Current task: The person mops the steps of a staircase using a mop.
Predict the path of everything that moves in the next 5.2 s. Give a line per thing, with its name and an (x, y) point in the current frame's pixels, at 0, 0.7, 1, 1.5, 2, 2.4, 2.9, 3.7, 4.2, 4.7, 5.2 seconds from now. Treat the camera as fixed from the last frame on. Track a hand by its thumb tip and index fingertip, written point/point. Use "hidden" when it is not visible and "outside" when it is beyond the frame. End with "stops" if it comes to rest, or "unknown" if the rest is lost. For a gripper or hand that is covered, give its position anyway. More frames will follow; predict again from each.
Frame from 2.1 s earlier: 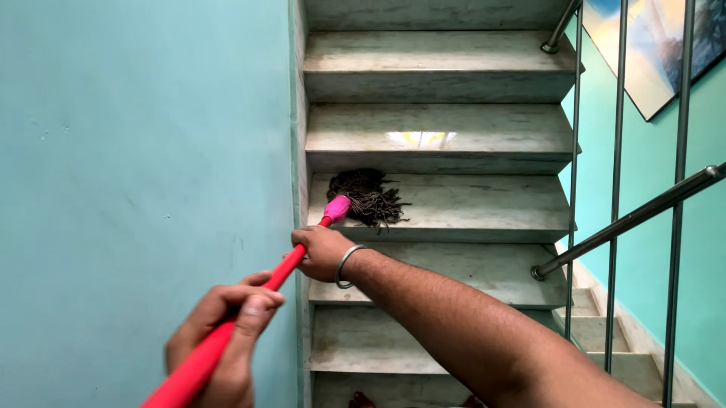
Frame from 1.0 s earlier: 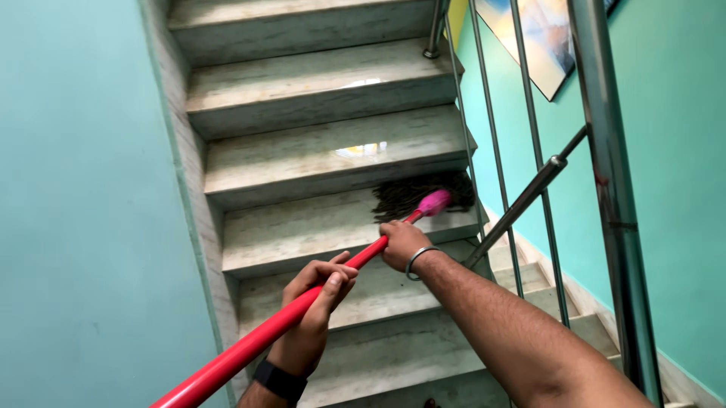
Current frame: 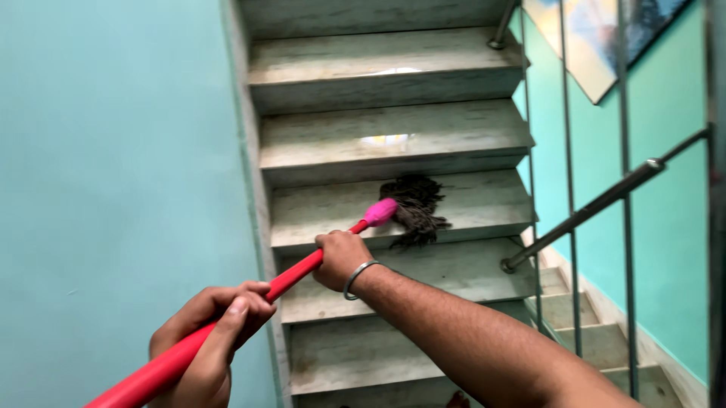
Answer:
red-handled string mop: (303, 267) (213, 296) (237, 288) (320, 273) (395, 275) (379, 260) (266, 265) (282, 279) (394, 256) (352, 265) (249, 289)
left hand: (239, 300)/(260, 308) (145, 352)/(171, 355) (183, 329)/(207, 330) (268, 304)/(292, 310) (337, 288)/(351, 295) (326, 272)/(342, 282) (190, 311)/(215, 313) (227, 335)/(248, 329) (350, 287)/(364, 288) (289, 300)/(308, 305) (177, 359)/(199, 352)
right hand: (318, 264)/(324, 257) (234, 288)/(239, 282) (254, 287)/(258, 281) (336, 266)/(336, 262) (412, 270)/(412, 268) (394, 258)/(396, 254) (287, 260)/(292, 254) (302, 273)/(303, 270) (407, 250)/(407, 248) (369, 261)/(371, 259) (270, 283)/(275, 276)

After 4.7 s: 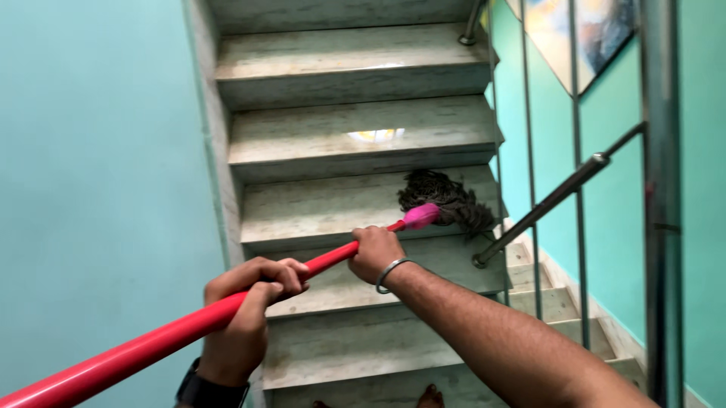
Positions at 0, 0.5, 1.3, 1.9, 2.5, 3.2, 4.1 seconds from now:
red-handled string mop: (338, 254) (232, 278) (275, 279) (381, 249) (283, 267) (185, 330) (350, 267)
left hand: (271, 287)/(291, 291) (155, 347)/(178, 339) (225, 336)/(241, 334) (324, 272)/(338, 276) (205, 317)/(227, 320) outside (298, 317)/(315, 320)
right hand: (356, 251)/(359, 249) (255, 274)/(261, 267) (296, 274)/(297, 270) (396, 249)/(398, 244) (305, 264)/(307, 257) (211, 313)/(214, 307) (363, 257)/(367, 253)

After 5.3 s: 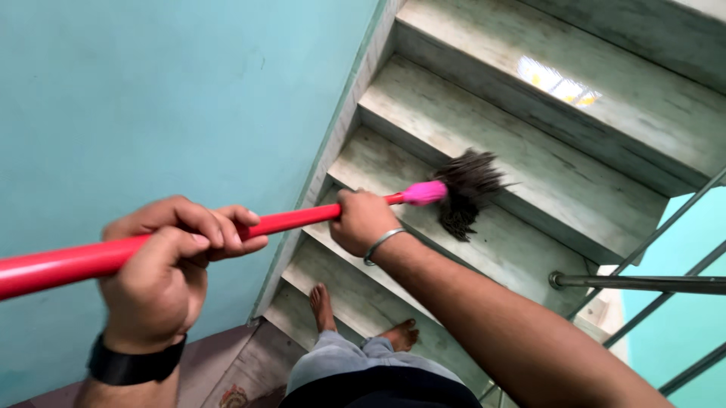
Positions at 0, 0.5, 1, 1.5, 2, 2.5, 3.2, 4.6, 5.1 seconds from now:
red-handled string mop: (313, 215) (347, 237) (437, 261) (394, 262) (278, 234) (324, 239) (417, 286) (203, 203) (345, 226)
left hand: (192, 235)/(220, 242) (266, 257)/(283, 269) (377, 268)/(388, 285) (320, 284)/(332, 294) (216, 298)/(218, 301) (236, 276)/(253, 284) (355, 290)/(364, 305) (93, 281)/(111, 282) (258, 245)/(274, 253)
right hand: (339, 216)/(347, 214) (361, 242)/(368, 238) (454, 263)/(457, 260) (408, 258)/(410, 254) (291, 229)/(296, 228) (338, 238)/(342, 236) (428, 282)/(431, 284) (239, 197)/(247, 196) (371, 227)/(370, 225)

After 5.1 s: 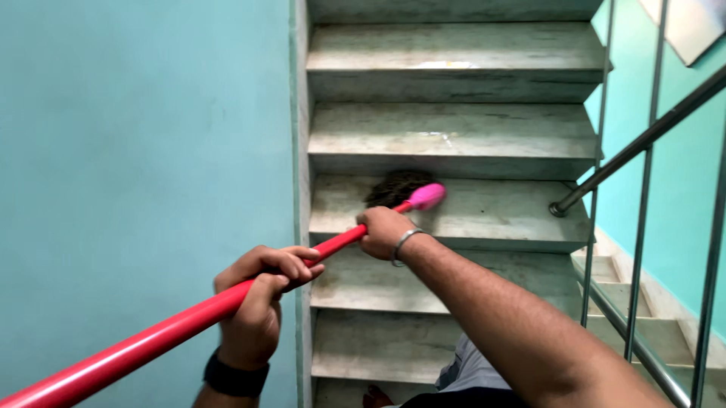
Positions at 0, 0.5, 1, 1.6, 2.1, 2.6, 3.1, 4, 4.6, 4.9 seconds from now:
red-handled string mop: (345, 239) (434, 229) (334, 225) (311, 239) (411, 229) (449, 210) (307, 250) (312, 270) (448, 250) (482, 244)
left hand: (274, 279)/(293, 278) (387, 226)/(400, 231) (257, 229)/(275, 244) (253, 260)/(275, 277) (374, 243)/(385, 260) (419, 216)/(431, 231) (228, 286)/(250, 295) (240, 331)/(264, 346) (390, 252)/(409, 273) (444, 240)/(455, 264)
right hand: (367, 238)/(365, 238) (452, 230)/(451, 229) (353, 226)/(346, 224) (328, 240)/(326, 237) (422, 230)/(420, 229) (451, 207)/(454, 205) (326, 246)/(322, 238) (326, 267)/(324, 261) (459, 251)/(456, 249) (486, 249)/(484, 242)

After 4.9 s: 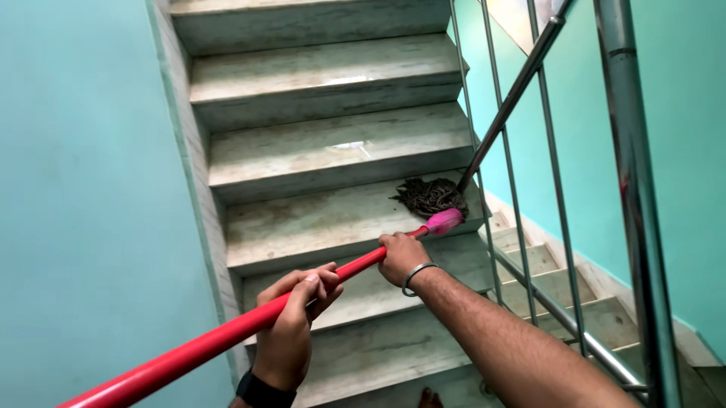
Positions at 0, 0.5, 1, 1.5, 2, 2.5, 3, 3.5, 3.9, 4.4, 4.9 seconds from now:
red-handled string mop: (366, 261) (252, 281) (124, 333) (138, 321) (275, 274) (339, 258) (266, 277) (220, 305) (252, 300) (287, 309) (209, 312)
left hand: (308, 275)/(321, 298) (172, 332)/(203, 335) outside (13, 384)/(51, 401) (197, 295)/(217, 313) (271, 268)/(281, 286) (177, 319)/(196, 327) (135, 369)/(156, 378) (185, 340)/(210, 349) (214, 347)/(234, 359) (168, 345)/(177, 329)
right hand: (383, 258)/(382, 251) (276, 268)/(274, 262) (147, 315)/(154, 308) (185, 301)/(184, 298) (305, 267)/(303, 267) (366, 256)/(362, 251) (294, 269)/(293, 259) (243, 295)/(244, 292) (277, 291)/(275, 286) (308, 301)/(307, 295) (231, 308)/(232, 303)

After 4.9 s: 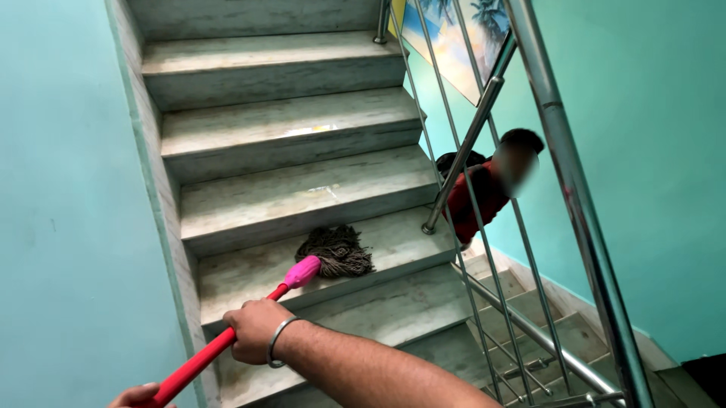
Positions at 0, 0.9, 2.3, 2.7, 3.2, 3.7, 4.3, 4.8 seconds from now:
red-handled string mop: (212, 350) (347, 275) (333, 268) (342, 271) (275, 307) (258, 314) (271, 303) (289, 299)
left hand: (166, 392)/(174, 373) (288, 285)/(301, 303) (285, 290)/(303, 299) (294, 288)/(309, 303) (190, 343)/(215, 359) (167, 347)/(186, 366) (197, 331)/(217, 353) (231, 322)/(249, 336)
right hand: (241, 341)/(240, 336) (368, 273)/(363, 272) (347, 261)/(347, 261) (354, 264)/(354, 263) (297, 299)/(296, 299) (289, 301)/(288, 299) (294, 294)/(295, 292) (308, 289)/(312, 287)

